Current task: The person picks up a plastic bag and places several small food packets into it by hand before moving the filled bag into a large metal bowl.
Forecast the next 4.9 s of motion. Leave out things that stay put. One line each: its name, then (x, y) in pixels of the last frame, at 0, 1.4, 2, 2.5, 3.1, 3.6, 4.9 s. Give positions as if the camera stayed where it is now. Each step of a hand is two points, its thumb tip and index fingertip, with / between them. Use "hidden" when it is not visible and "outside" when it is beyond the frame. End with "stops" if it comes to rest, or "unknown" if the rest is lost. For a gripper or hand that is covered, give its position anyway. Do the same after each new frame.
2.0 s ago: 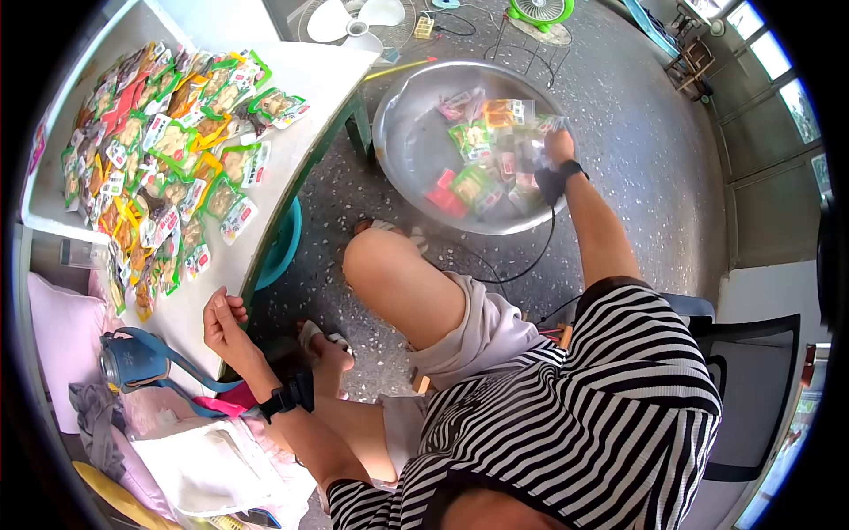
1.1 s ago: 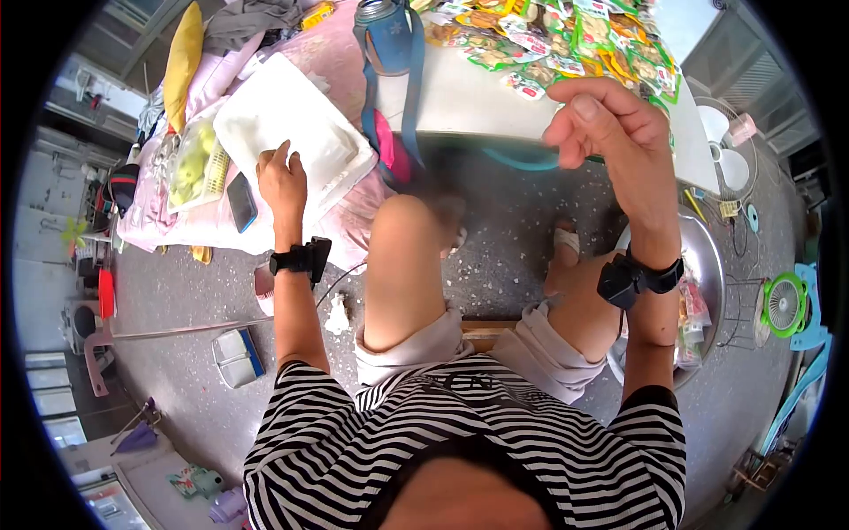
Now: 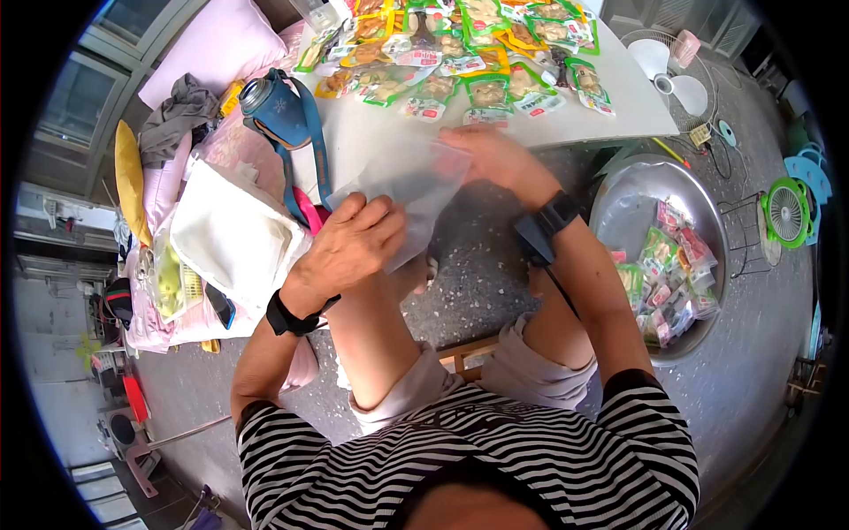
clear plastic bag: (405, 192) (391, 128) (372, 128) (361, 127) (370, 129) (379, 135) (364, 135)
green food packet: (428, 97) (428, 97) (428, 97) (434, 100) (466, 110) (432, 150) (369, 132)
left hand: (378, 242)/(391, 219) (410, 155)/(403, 155) (355, 143)/(356, 140) (363, 143)/(361, 139) (387, 147)/(383, 146) (408, 154)/(411, 143) (397, 153)/(400, 140)
right hand: (446, 126)/(433, 145) (422, 127)/(430, 130) (410, 132)/(418, 133) (426, 108)/(442, 107) (478, 109)/(471, 99) (432, 141)/(427, 136) (404, 170)/(406, 167)

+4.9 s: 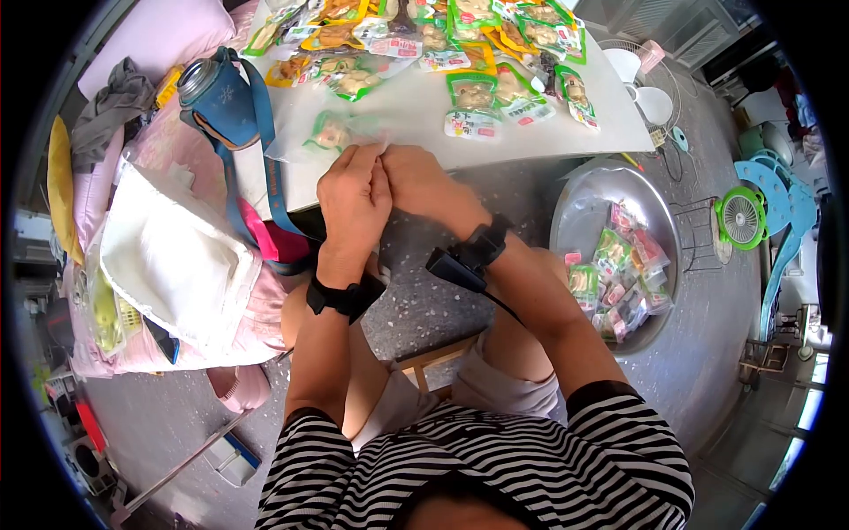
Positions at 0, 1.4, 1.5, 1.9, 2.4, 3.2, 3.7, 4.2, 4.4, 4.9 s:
clear plastic bag: (332, 136) (324, 136) (326, 135) (325, 140) (319, 138) (325, 143) (309, 141) (307, 147) (313, 143) (318, 143)
green food packet: (338, 132) (334, 132) (333, 132) (336, 125) (324, 116) (324, 119) (316, 118) (313, 123) (320, 120) (324, 121)
green food packet: (472, 105) (429, 154) (415, 149) (372, 156) (308, 145) (313, 152) (303, 149) (301, 154) (306, 152) (311, 152)
green food packet: (361, 79) (361, 79) (361, 79) (361, 79) (361, 79) (361, 79) (348, 82) (453, 96) (455, 95) (450, 137)
left hand: (377, 163)/(383, 148) (368, 161)/(369, 149) (370, 161)/(371, 148) (360, 160)/(362, 150) (357, 162)/(360, 152) (371, 165)/(372, 162) (362, 173)/(360, 175) (365, 172)/(362, 176) (363, 165)/(361, 168) (361, 157)/(362, 154)
right hand: (376, 180)/(377, 177) (453, 134)/(448, 125) (431, 132)/(424, 125) (382, 155)/(383, 159) (368, 161)/(359, 161) (487, 107)/(491, 104) (379, 119)/(370, 108) (458, 114)/(461, 97) (494, 105)/(491, 96) (492, 124)/(484, 128)

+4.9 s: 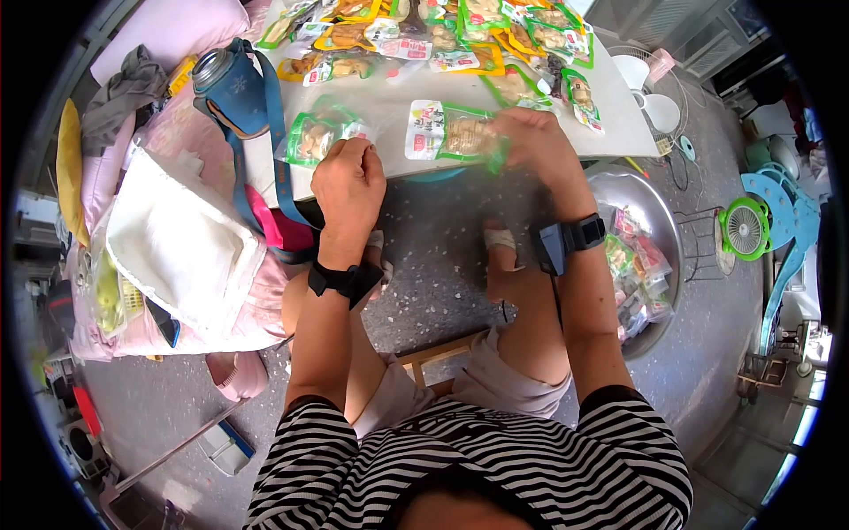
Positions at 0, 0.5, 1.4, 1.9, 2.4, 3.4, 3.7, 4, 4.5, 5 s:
clear plastic bag: (326, 134) (326, 133) (320, 135) (327, 127) (330, 126) (369, 125) (392, 134) (425, 142) (672, 207) hidden
green food packet: (320, 142) (319, 141) (311, 143) (302, 141) (307, 140) (338, 135) (366, 137) (411, 140) (654, 213) hidden
green food packet: (455, 134) (451, 125) (428, 167) (349, 122) (330, 113) (369, 114) (394, 123) (431, 126) (677, 200) hidden
left hand: (368, 149)/(368, 146) (372, 154)/(373, 150) (368, 152)/(367, 146) (365, 153)/(367, 137) (371, 156)/(374, 141) (388, 161)/(395, 146) (401, 163)/(409, 154) (444, 180)/(441, 165) (437, 173)/(436, 154) (453, 179)/(449, 162)
right hand: (496, 122)/(489, 126) (469, 81)/(487, 53) (439, 157)/(430, 141) (383, 139)/(375, 123) (378, 122)/(370, 115) (428, 97)/(427, 107) (410, 136)/(413, 167) (432, 131)/(432, 142) (707, 207)/(697, 199) (656, 341)/(652, 340)

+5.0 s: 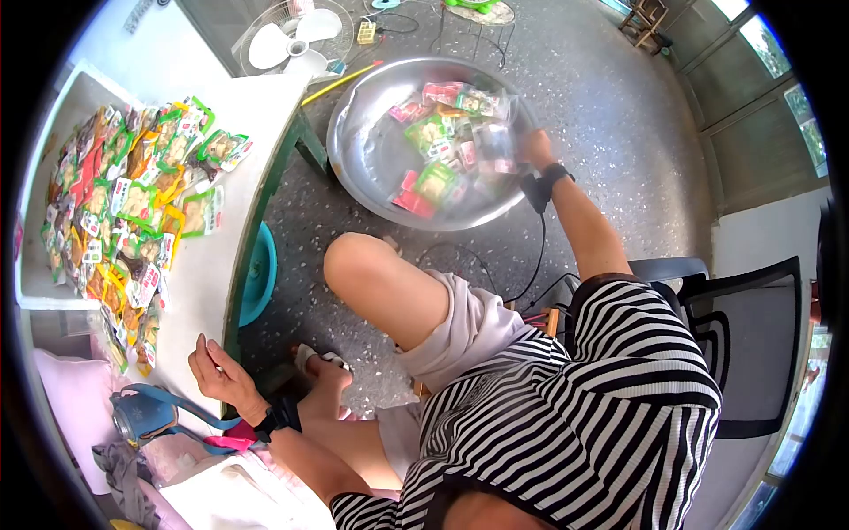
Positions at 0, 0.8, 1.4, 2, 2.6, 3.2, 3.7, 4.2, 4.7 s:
clear plastic bag: hidden hidden (203, 497) (173, 367) (182, 368) (173, 353) (182, 350) (182, 343) (181, 351)
left hand: (206, 344)/(199, 336) (244, 515)/(232, 522) (230, 512)/(223, 510) (167, 405)/(157, 398) (203, 340)/(201, 348) (193, 348)/(196, 347) (203, 344)/(193, 342) (212, 344)/(199, 340) (213, 351)/(199, 343)
right hand: (517, 136)/(516, 141) (163, 403)/(166, 406) (179, 354)/(196, 360) (186, 323)/(191, 324) (185, 337)/(194, 339) (186, 341)/(199, 338) (188, 310)/(197, 307) (192, 296)/(193, 297) (192, 299)/(194, 299)

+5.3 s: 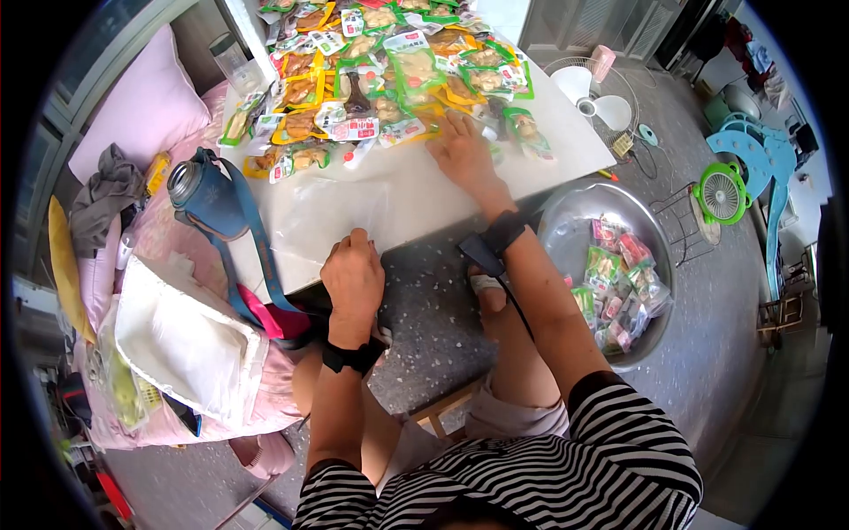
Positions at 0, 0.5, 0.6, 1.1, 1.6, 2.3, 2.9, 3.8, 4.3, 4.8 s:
clear plastic bag: (332, 215) (326, 215) (323, 217) (319, 214) (313, 215) (308, 215) (314, 227) (337, 234) (325, 223) (318, 219)
yellow food packet: (414, 127) (415, 139) (415, 148) (411, 166) (401, 200) (394, 209) (422, 212) (339, 227) (327, 222) (315, 219)
left hand: (370, 244)/(363, 238) (357, 240)/(353, 241) (354, 241)/(350, 241) (349, 240)/(343, 243) (337, 238)/(334, 239) (339, 240)/(336, 243) (359, 241)/(354, 241) (372, 241)/(374, 225) (362, 245)/(366, 221) (352, 252)/(353, 226)
right hand: (427, 146)/(439, 119) (430, 176)/(432, 158) (437, 183)/(438, 170) (424, 183)/(430, 159) (407, 206)/(426, 185) (392, 215)/(404, 169) (440, 192)/(439, 192) (381, 214)/(379, 222) (370, 225)/(372, 229) (361, 233)/(361, 242)

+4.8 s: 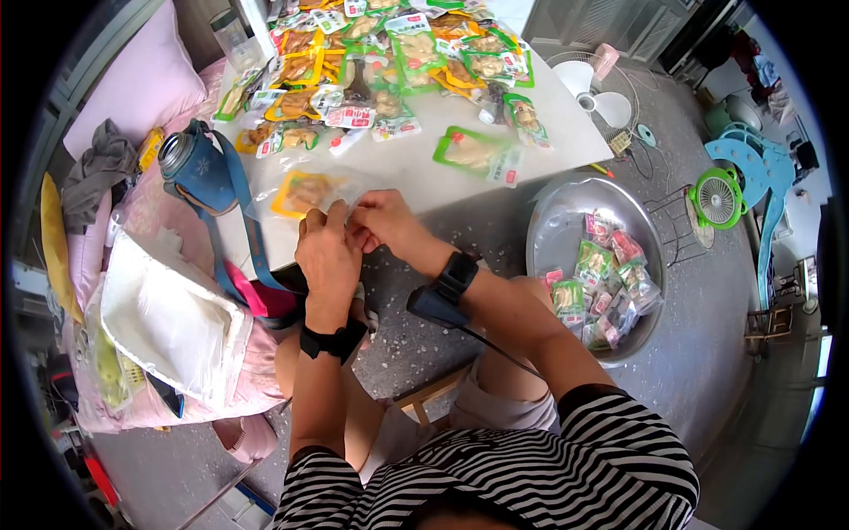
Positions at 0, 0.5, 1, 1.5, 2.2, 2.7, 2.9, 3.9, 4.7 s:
clear plastic bag: (308, 193) (313, 188) (311, 189) (314, 191) (302, 193) (299, 193) (297, 194) (287, 200) (280, 209)
yellow food packet: (305, 195) (307, 187) (311, 189) (314, 191) (302, 192) (300, 192) (295, 193) (278, 194) (273, 195)
yellow food packet: (458, 77) (458, 77) (450, 74) (404, 160) (381, 187) (380, 175) (395, 201) (327, 216) (266, 214)
left hand: (341, 228)/(343, 202) (330, 224)/(333, 202) (345, 233)/(344, 224) (345, 236)/(342, 224) (329, 236)/(323, 229) (327, 229)/(320, 230) (324, 220)/(320, 224) (320, 228)/(317, 217) (317, 235)/(314, 223)
right hand: (351, 210)/(350, 219) (382, 183)/(381, 191) (444, 107)/(447, 84) (374, 204)/(374, 180) (384, 175)/(378, 146) (386, 177)/(393, 153) (386, 191)/(404, 185) (346, 219)/(333, 205) (326, 216)/(311, 211)

